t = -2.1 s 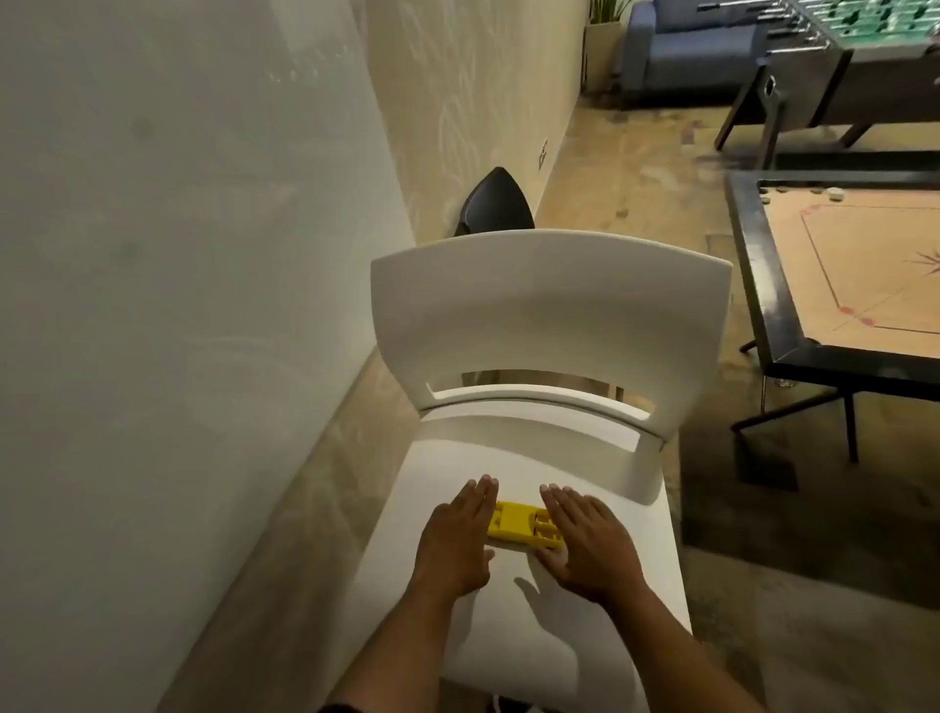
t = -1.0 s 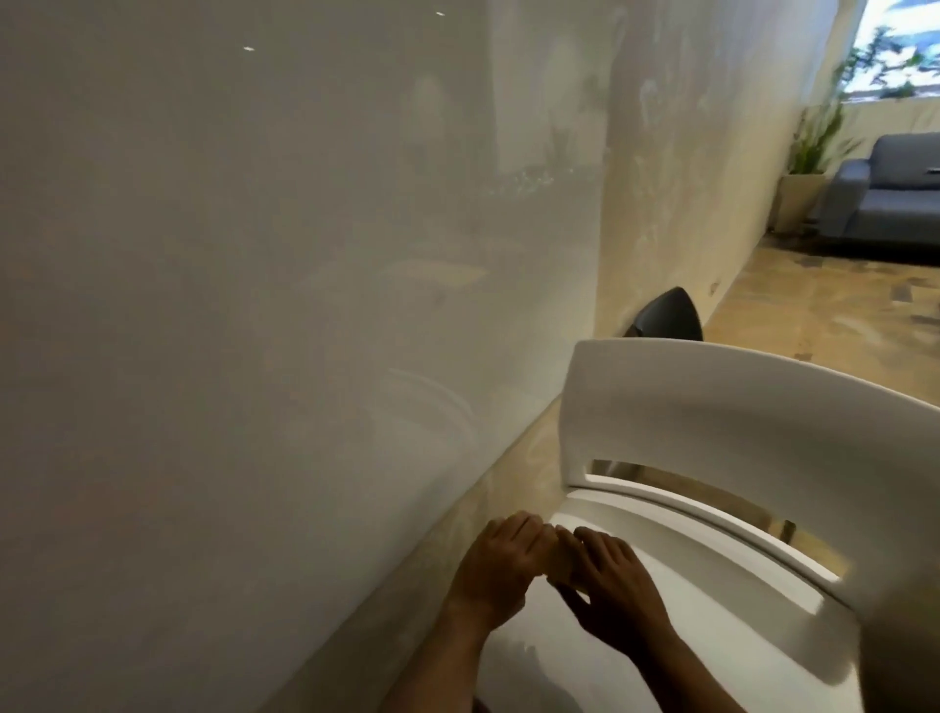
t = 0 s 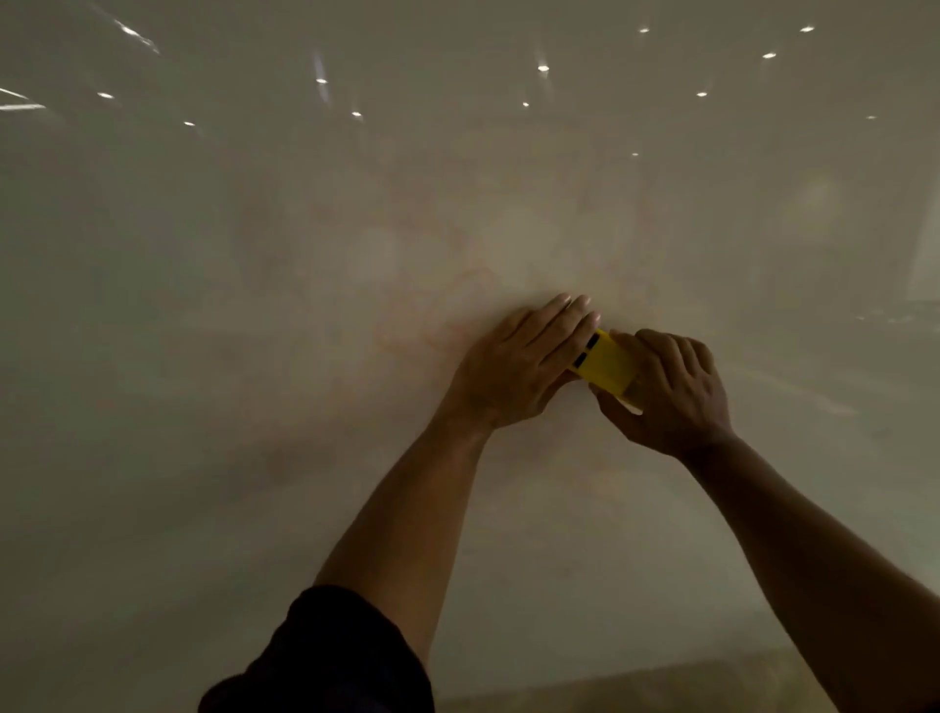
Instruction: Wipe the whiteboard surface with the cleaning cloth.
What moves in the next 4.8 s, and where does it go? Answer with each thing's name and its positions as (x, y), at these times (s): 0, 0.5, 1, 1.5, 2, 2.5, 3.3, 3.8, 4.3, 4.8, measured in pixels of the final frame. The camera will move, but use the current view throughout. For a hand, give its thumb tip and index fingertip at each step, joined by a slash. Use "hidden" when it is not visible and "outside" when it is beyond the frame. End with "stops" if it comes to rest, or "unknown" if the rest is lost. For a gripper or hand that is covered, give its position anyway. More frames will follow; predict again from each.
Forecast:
yellow whiteboard eraser: (605, 363) (374, 190) (255, 107) (213, 93) (234, 132) (354, 71) (326, 100) (352, 146) (487, 110) (491, 149)
left hand: (570, 350)/(573, 298) (254, 196)/(208, 107) (86, 212)/(41, 138) (96, 221)/(50, 144) (131, 187)/(95, 103) (171, 172)/(134, 80) (179, 162)/(145, 71) (247, 146)/(236, 48) (329, 140)/(340, 35) (356, 122)/(365, 20)
right hand: (594, 374)/(622, 326) (387, 214)/(402, 145) (281, 148)/(243, 59) (230, 119)/(205, 56) (268, 166)/(214, 102) (373, 106)/(357, 32) (333, 132)/(327, 53) (389, 149)/(366, 75) (488, 149)/(499, 81) (524, 156)/(526, 89)

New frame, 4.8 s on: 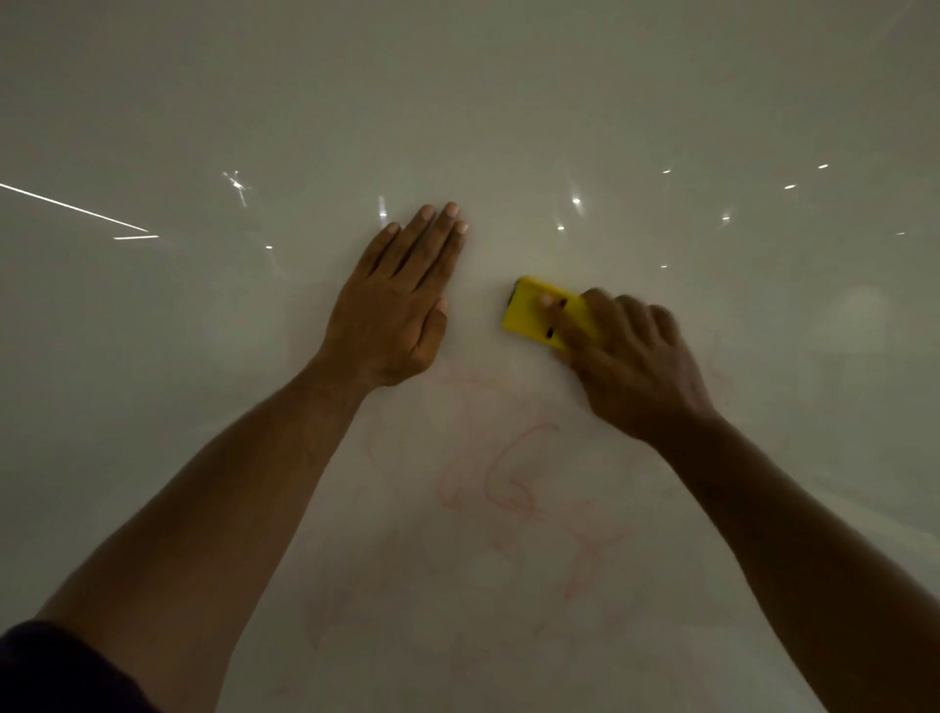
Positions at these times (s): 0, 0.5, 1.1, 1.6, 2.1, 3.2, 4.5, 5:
yellow whiteboard eraser: (562, 319) (622, 335) (768, 318) (690, 395) (748, 379) (772, 373) (597, 357) (412, 434)
left hand: (437, 294)/(452, 218) (508, 296)/(541, 219) (544, 301)/(589, 233) (598, 297)/(638, 232) (604, 293)/(638, 230) (604, 295)/(633, 237) (380, 290)/(404, 232) (373, 291)/(392, 229)
right hand: (593, 323)/(595, 269) (631, 362)/(630, 312) (749, 348)/(789, 299) (712, 412)/(714, 366) (731, 405)/(753, 359) (723, 404)/(767, 358) (571, 394)/(605, 344) (453, 462)/(431, 409)

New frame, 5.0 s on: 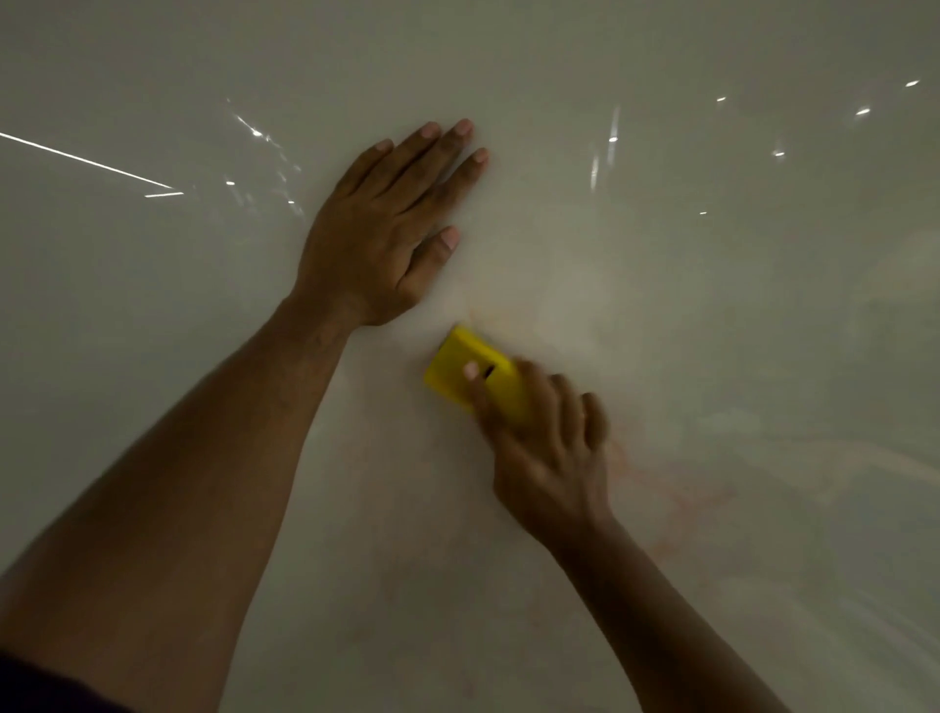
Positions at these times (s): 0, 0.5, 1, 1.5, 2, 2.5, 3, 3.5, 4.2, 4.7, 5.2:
yellow whiteboard eraser: (489, 382) (550, 271) (387, 366) (409, 328) (350, 449) (443, 382) (424, 460) (380, 554) (475, 545) (619, 426) (583, 477)
left hand: (445, 218)/(468, 140) (339, 199)/(342, 125) (289, 203)/(282, 128) (255, 257)/(229, 187) (236, 291)/(204, 230) (253, 351)/(211, 295) (252, 353)/(211, 296) (256, 360)/(212, 304) (344, 375)/(320, 303) (416, 372)/(393, 301) (473, 366)/(477, 292)
right hand: (534, 413)/(513, 355) (547, 311)/(562, 249) (430, 385)/(385, 337) (431, 365)/(406, 303) (406, 452)/(350, 423) (461, 430)/(437, 366) (456, 507)/(414, 470) (400, 572)/(362, 553) (516, 546)/(468, 532) (638, 469)/(611, 417) (628, 499)/(607, 448)

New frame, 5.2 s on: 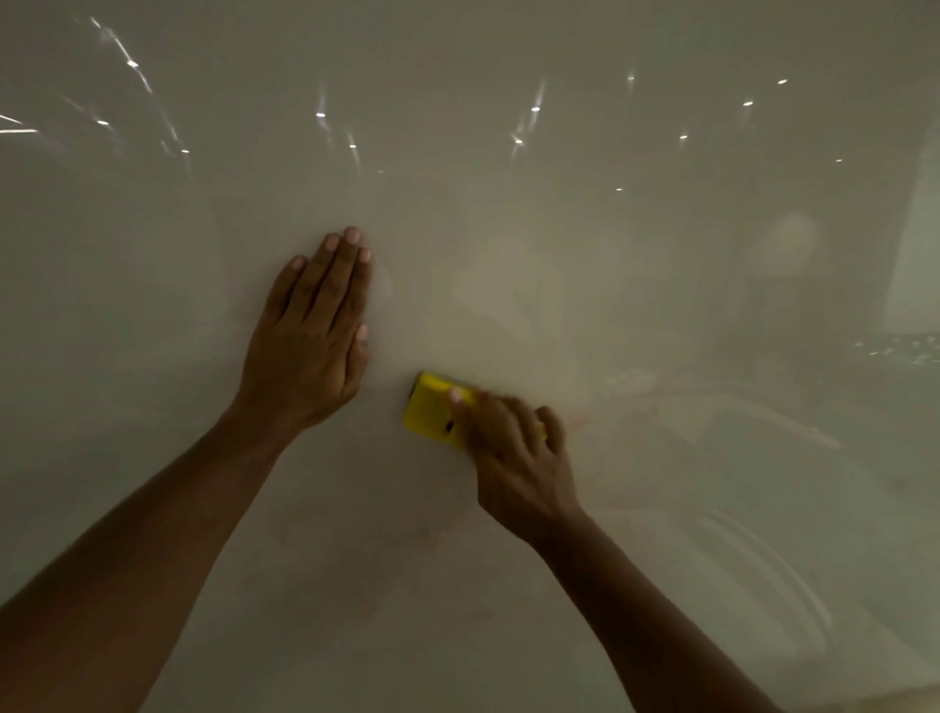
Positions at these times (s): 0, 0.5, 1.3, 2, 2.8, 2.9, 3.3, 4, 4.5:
yellow whiteboard eraser: (460, 415) (599, 367) (584, 404) (673, 391) (611, 466) (734, 455) (687, 445) (613, 465) (498, 485)
left hand: (354, 315)/(352, 242) (411, 303)/(418, 231) (500, 307)/(528, 238) (575, 325)/(617, 262) (587, 345)/(625, 281) (585, 345)/(623, 283) (578, 345)/(617, 298) (557, 345)/(599, 302) (554, 350)/(592, 305)
right hand: (498, 432)/(479, 388) (586, 400)/(606, 357) (610, 437)/(604, 389) (666, 439)/(670, 393) (657, 487)/(666, 442) (704, 478)/(739, 447) (656, 474)/(708, 447) (577, 495)/(603, 456) (532, 508)/(518, 465)

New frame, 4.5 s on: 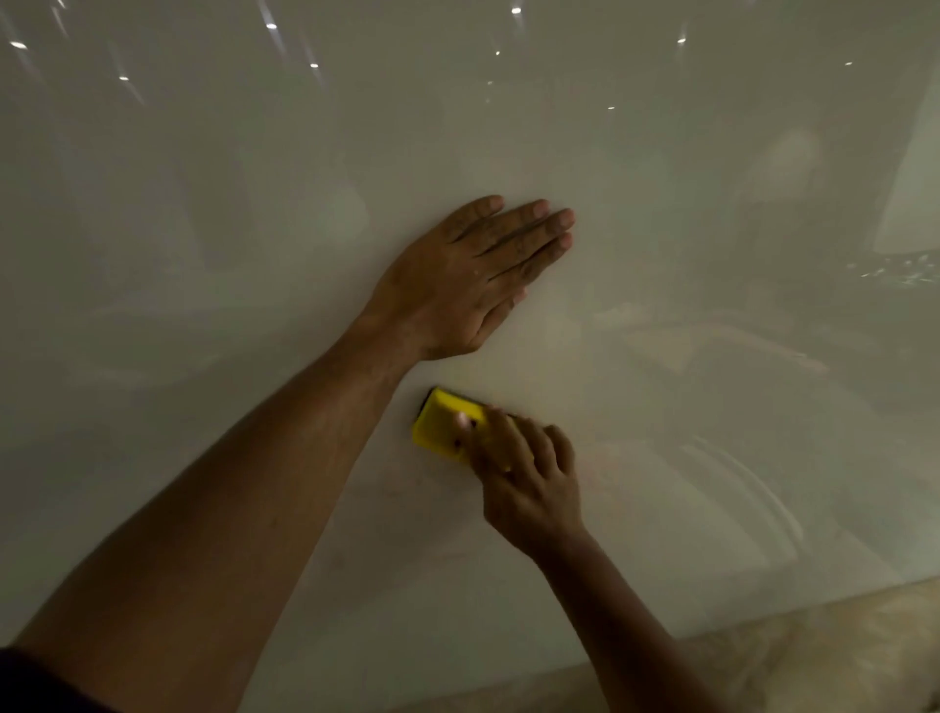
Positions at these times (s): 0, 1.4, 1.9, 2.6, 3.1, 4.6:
yellow whiteboard eraser: (463, 429) (619, 450) (377, 459) (229, 460) (142, 491) (230, 357)
left hand: (517, 276)/(560, 221) (354, 287)/(393, 234) (243, 292)/(270, 227) (176, 304)/(188, 232) (175, 307)/(184, 234) (133, 387)/(92, 321)
right hand: (502, 451)/(483, 407) (590, 470)/(647, 457) (396, 485)/(404, 435) (286, 476)/(217, 442) (172, 520)/(123, 507) (274, 388)/(210, 352)

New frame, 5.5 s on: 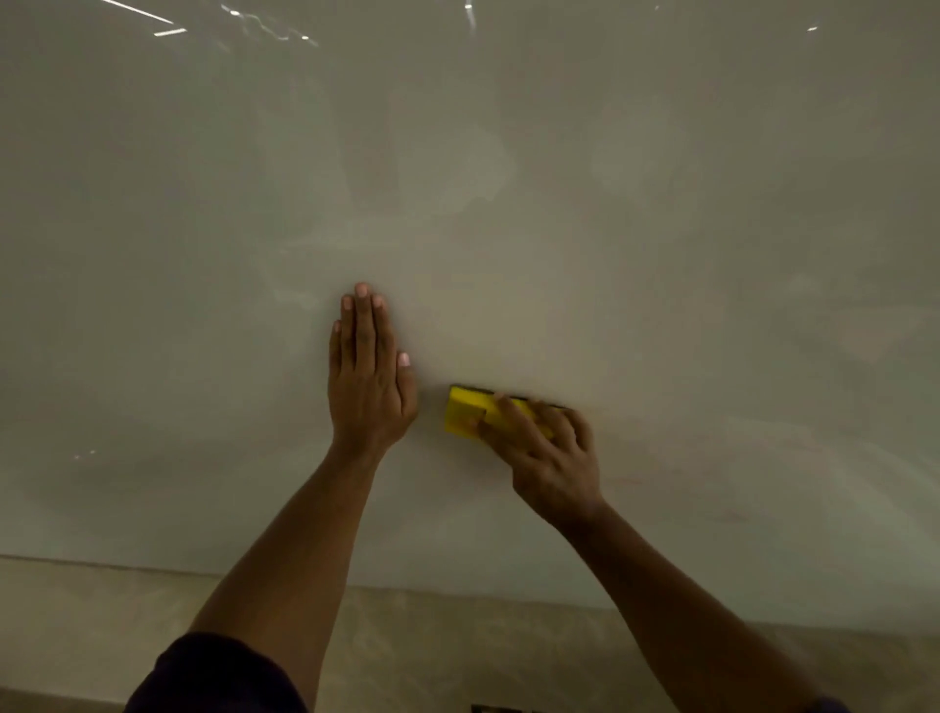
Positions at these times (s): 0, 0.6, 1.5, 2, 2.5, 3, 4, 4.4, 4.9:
yellow whiteboard eraser: (496, 416) (492, 451) (598, 456) (769, 457) (718, 436) (685, 484) (688, 455) (758, 449) (713, 445)
left hand: (397, 345)/(371, 293) (450, 328)/(454, 270) (627, 300)/(674, 235) (712, 319)/(777, 253) (740, 324)/(814, 258) (744, 322)/(816, 259) (748, 320)/(820, 258) (752, 320)/(815, 260) (745, 319)/(797, 268)
right hand: (521, 437)/(477, 414) (503, 479)/(468, 471) (628, 473)/(621, 433) (719, 473)/(787, 449) (726, 464)/(758, 424) (709, 501)/(713, 459) (718, 475)/(721, 441) (693, 481)/(754, 451) (700, 470)/(739, 437)

